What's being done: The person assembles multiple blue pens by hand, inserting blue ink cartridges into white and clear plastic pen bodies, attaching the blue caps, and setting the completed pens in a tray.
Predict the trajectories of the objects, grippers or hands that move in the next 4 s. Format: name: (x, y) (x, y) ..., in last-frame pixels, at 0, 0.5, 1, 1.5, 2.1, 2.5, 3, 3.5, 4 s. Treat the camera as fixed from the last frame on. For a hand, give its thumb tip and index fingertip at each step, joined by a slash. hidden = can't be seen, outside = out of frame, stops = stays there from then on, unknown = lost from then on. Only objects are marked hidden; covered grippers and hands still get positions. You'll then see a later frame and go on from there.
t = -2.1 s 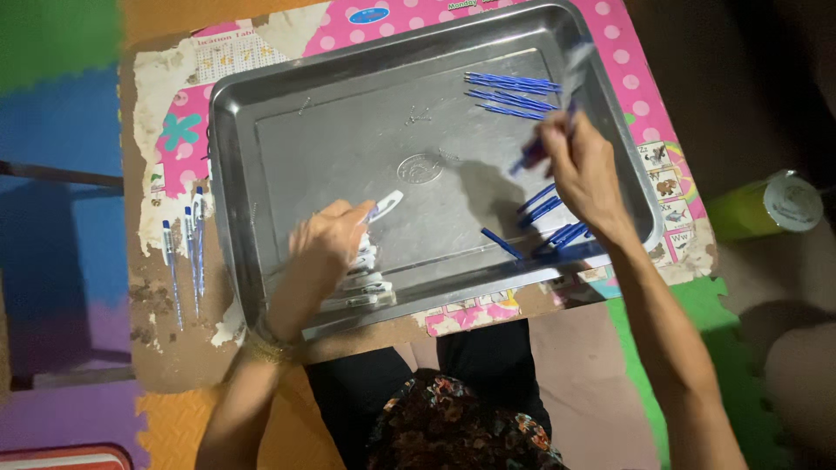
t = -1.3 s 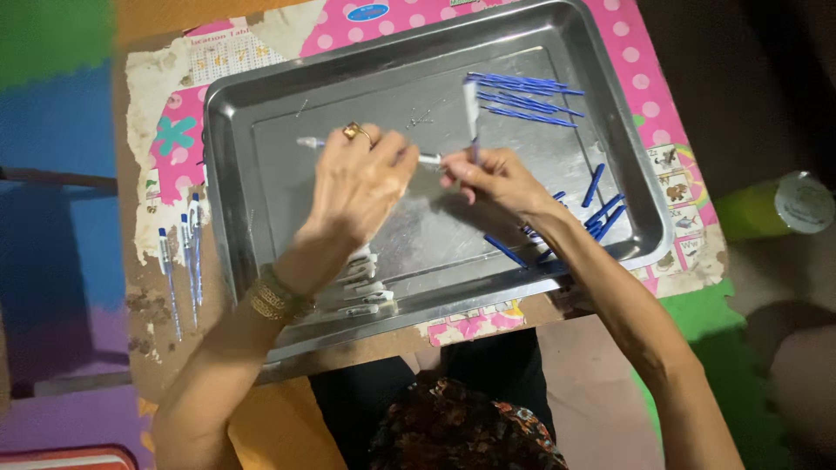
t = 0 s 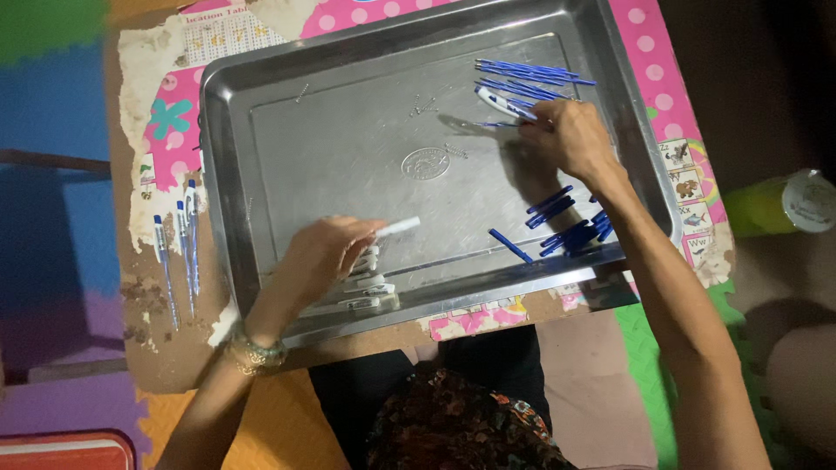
blue and white retractable pen: (522, 114) (485, 143) (532, 101) (424, 131) (464, 135) (469, 141) (510, 120) (493, 155) (501, 156)
white and clear pen barrel: (359, 238) (345, 241) (331, 245) (317, 249) (317, 249) (317, 249) (317, 249) hidden hidden
blue ink cartridge: (503, 124) (474, 157) (515, 119) (509, 91) stops
white and clear pen: hidden hidden hidden hidden hidden (201, 217) (205, 170) (379, 181) (396, 185)
left hand: (368, 241)/(378, 235) (382, 241)/(379, 208) (407, 140)/(409, 130) (247, 159)/(229, 134) (228, 231)/(218, 217) (214, 218)/(205, 202) (245, 192)/(241, 181) (392, 198)/(395, 169) (404, 206)/(401, 163)
right hand: (519, 136)/(526, 126) (492, 164)/(491, 153) (522, 130)/(534, 110) (434, 148)/(436, 131) (461, 157)/(460, 147) (462, 161)/(464, 157) (478, 133)/(457, 157) (410, 174)/(423, 163) (408, 172)/(424, 166)

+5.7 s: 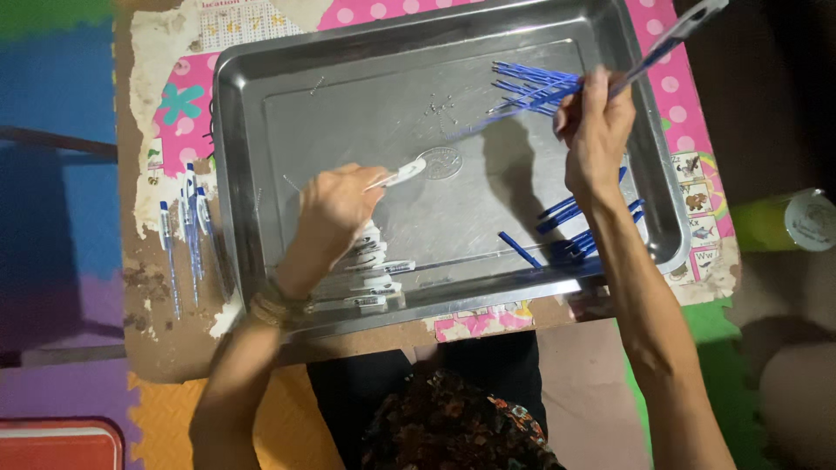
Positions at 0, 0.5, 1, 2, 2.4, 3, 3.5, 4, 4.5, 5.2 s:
blue and white retractable pen: (649, 59) (609, 70) (627, 80) (686, 84) (625, 166) (522, 165) (450, 102) (460, 79) (539, 110) (561, 156)
white and clear pen: (372, 185) (352, 161) (329, 231) (319, 237) (319, 237) (318, 223) (354, 215) stops
blue pen plunger cap: (542, 102) (535, 116) (536, 141) (585, 124) (606, 199) hidden hidden hidden hidden hidden
blue ink cartridge: (483, 124) (482, 146) (474, 183) (524, 146) (536, 136) (528, 147) (533, 111) hidden hidden hidden
white and clear pen: hidden hidden hidden hidden hidden hidden hidden hidden (193, 227) (197, 188)
left hand: (382, 182)/(390, 184) (376, 162)/(368, 162) (395, 231)/(390, 207) (490, 164)/(486, 168) (501, 135)/(504, 135) (321, 227)/(318, 211) (341, 198)/(341, 196) (353, 132)/(362, 124) (213, 214)/(196, 197) (225, 232)/(216, 209)
right hand: (590, 73)/(576, 89) (571, 94)/(557, 98) (571, 113)/(553, 122) (626, 107)/(611, 114) (613, 197)/(598, 203) (533, 178)/(538, 168) (450, 125)/(453, 112) (451, 104)/(443, 103) (533, 119)/(499, 155) (495, 175)/(494, 192)

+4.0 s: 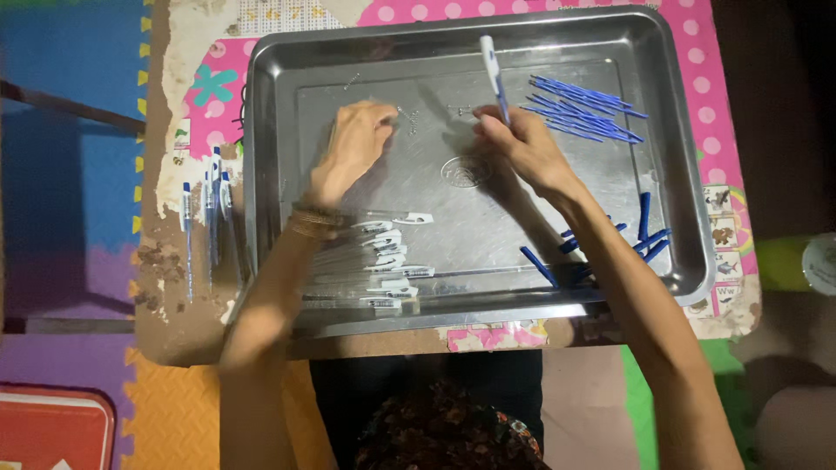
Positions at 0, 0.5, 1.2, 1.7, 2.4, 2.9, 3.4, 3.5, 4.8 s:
blue and white retractable pen: (499, 91) (578, 131) (597, 181) (537, 181) (535, 183) (478, 290) (534, 141) (559, 106) (523, 124)
white and clear pen: hidden (209, 213) (223, 179) (415, 207) (436, 218) (431, 216) (433, 243) (429, 249) (347, 211)
blue pen plunger cap: hidden hidden hidden hidden hidden hidden hidden (490, 177) (611, 130)
left hand: (382, 132)/(391, 125) (233, 201)/(218, 182) (248, 221)/(241, 197) (417, 221)/(420, 175) (436, 225)/(442, 180) (436, 226)/(439, 184) (437, 243)/(456, 214) (432, 248)/(450, 215) (348, 203)/(344, 206)
right hand: (488, 116)/(478, 114) (571, 140)/(530, 172) (526, 192)/(523, 209) (463, 192)/(475, 188) (452, 191)/(468, 189) (447, 203)/(460, 206) (479, 174)/(474, 179) (513, 149)/(504, 164) (534, 159)/(537, 140)

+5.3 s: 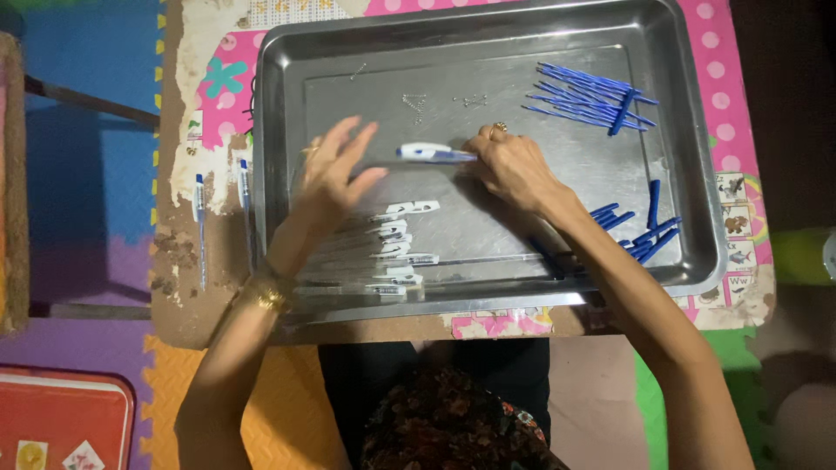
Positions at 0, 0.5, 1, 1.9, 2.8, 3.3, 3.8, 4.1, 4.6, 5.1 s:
blue and white retractable pen: (455, 155) (523, 111) (563, 118) (520, 185) (544, 159) (535, 164) (552, 175) (549, 181) (560, 197) (505, 185)
blue ink cartridge: (470, 167) (532, 118) (518, 126) stops
white and clear pen: (200, 230) (200, 230) (200, 230) (200, 230) (200, 230) (200, 230) (200, 230) (197, 220) (302, 195) (397, 217)
left hand: (380, 169)/(376, 135) (395, 124)/(400, 107) (359, 228)/(359, 211) (6, 206)/outside outside (60, 198)/(6, 178) (391, 213)/(382, 204) (218, 216)/(203, 209) (294, 203)/(306, 184) (399, 219)/(412, 191)
right hand: (471, 163)/(469, 154) (541, 125)/(542, 109) (541, 137)/(550, 147) (503, 190)/(499, 185) (520, 174)/(520, 189) (513, 179)/(509, 186) (505, 191)/(494, 205) (510, 203)/(498, 226) (470, 205)/(473, 222) (420, 196)/(433, 189)

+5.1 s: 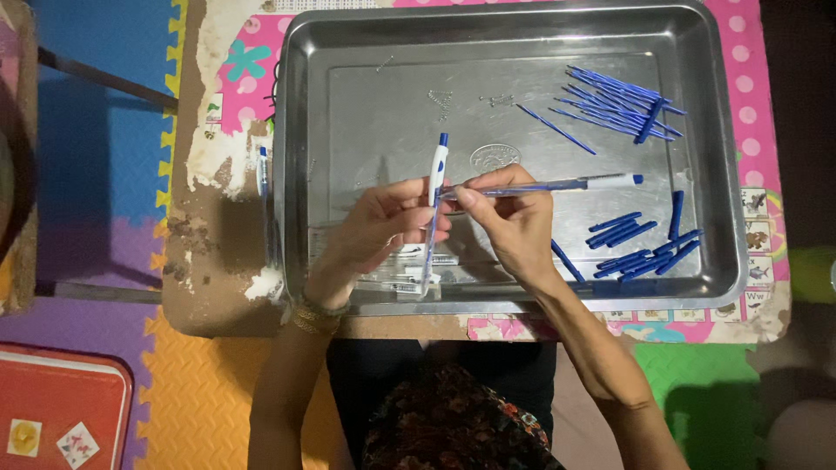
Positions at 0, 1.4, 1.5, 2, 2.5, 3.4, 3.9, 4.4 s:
blue and white retractable pen: (546, 185) (650, 80) (661, 78) (645, 77) (554, 130) (565, 124) (556, 129) (628, 105)
white and clear pen: (434, 211) (420, 219) (411, 194) (417, 122) (390, 147) (387, 180) stops
blue pen plunger cap: hidden (566, 135) (579, 127) (602, 129) (630, 120) hidden hidden hidden
blue ink cartridge: hidden hidden hidden (484, 138) (491, 145) (572, 136) (551, 120) (589, 93)
left hand: (432, 214)/(445, 186) (427, 214)/(434, 203) (420, 177)/(431, 187) (436, 125)/(420, 146) (392, 147)/(407, 143) (436, 136)/(438, 125) (386, 149)/(391, 144) (438, 100)/(414, 64)
right hand: (457, 191)/(470, 185) (594, 107)/(572, 132) (613, 97)/(591, 117) (638, 108)/(617, 113) (569, 137)/(565, 130) (592, 137)/(584, 122) (576, 124)/(571, 116) (627, 113)/(630, 104)

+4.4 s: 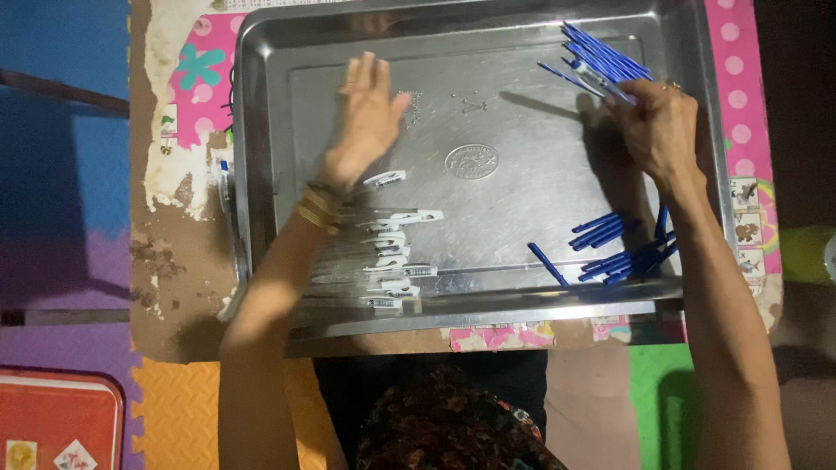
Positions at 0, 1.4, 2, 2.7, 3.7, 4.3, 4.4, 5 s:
blue and white retractable pen: (611, 89) (626, 151) (541, 186) (533, 189) (620, 86) (636, 70) (645, 70) (636, 57)
white and clear pen: hidden (217, 177) (411, 208) (422, 210) (392, 224) (381, 108) (371, 94) (363, 210)
blue pen plunger cap: hidden hidden hidden hidden (524, 153) (591, 119) (601, 113) (607, 116)
left hand: (410, 93)/(382, 54) (237, 196)/(226, 171) (424, 219)/(423, 179) (441, 217)/(439, 183) (409, 222)/(418, 203) (404, 130)/(394, 137) (406, 116)/(391, 131) (388, 206)/(386, 200)
right hand: (610, 97)/(614, 87) (531, 161)/(535, 183) (447, 202)/(453, 194) (442, 193)/(454, 190) (558, 123)/(539, 154) (629, 103)/(613, 110) (638, 101)/(619, 113) (643, 87)/(638, 83)

